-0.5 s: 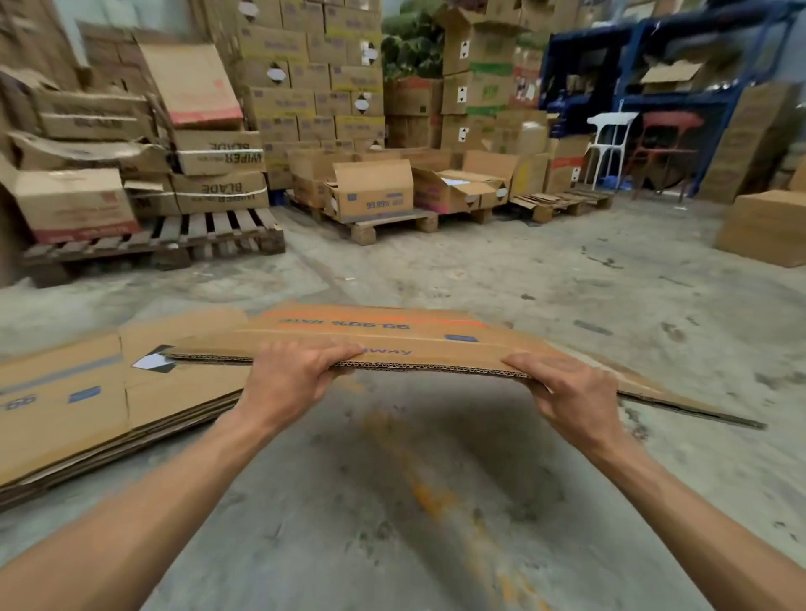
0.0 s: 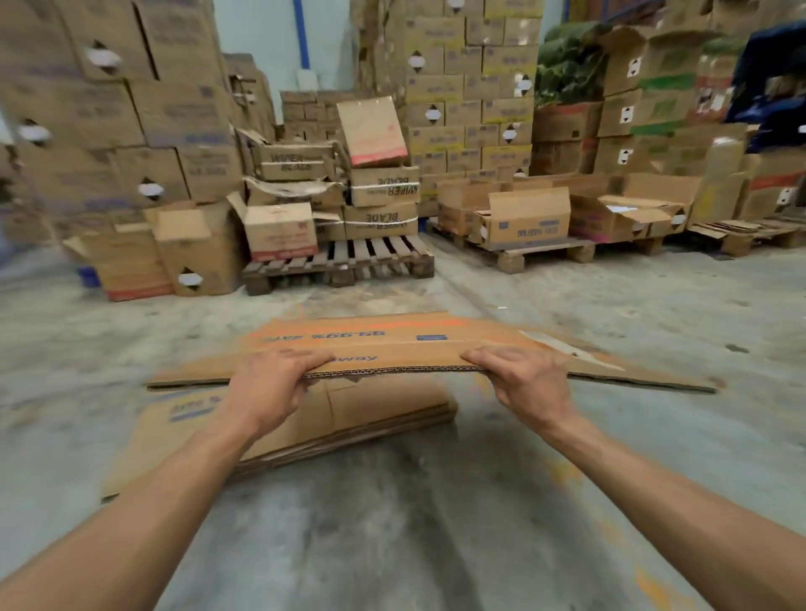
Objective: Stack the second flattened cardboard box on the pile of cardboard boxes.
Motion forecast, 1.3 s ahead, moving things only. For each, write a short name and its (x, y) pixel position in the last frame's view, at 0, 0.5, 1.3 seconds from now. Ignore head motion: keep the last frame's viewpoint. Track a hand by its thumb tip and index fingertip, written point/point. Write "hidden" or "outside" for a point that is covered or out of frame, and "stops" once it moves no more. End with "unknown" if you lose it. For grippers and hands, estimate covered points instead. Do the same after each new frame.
flattened cardboard box with orange stripe: (409, 348) (289, 387) (306, 391)
left hand: (311, 379)/(334, 353) (198, 457)/(201, 421) (251, 461)/(234, 432)
right hand: (484, 367)/(464, 353) (339, 405)/(312, 403) (334, 433)/(325, 412)

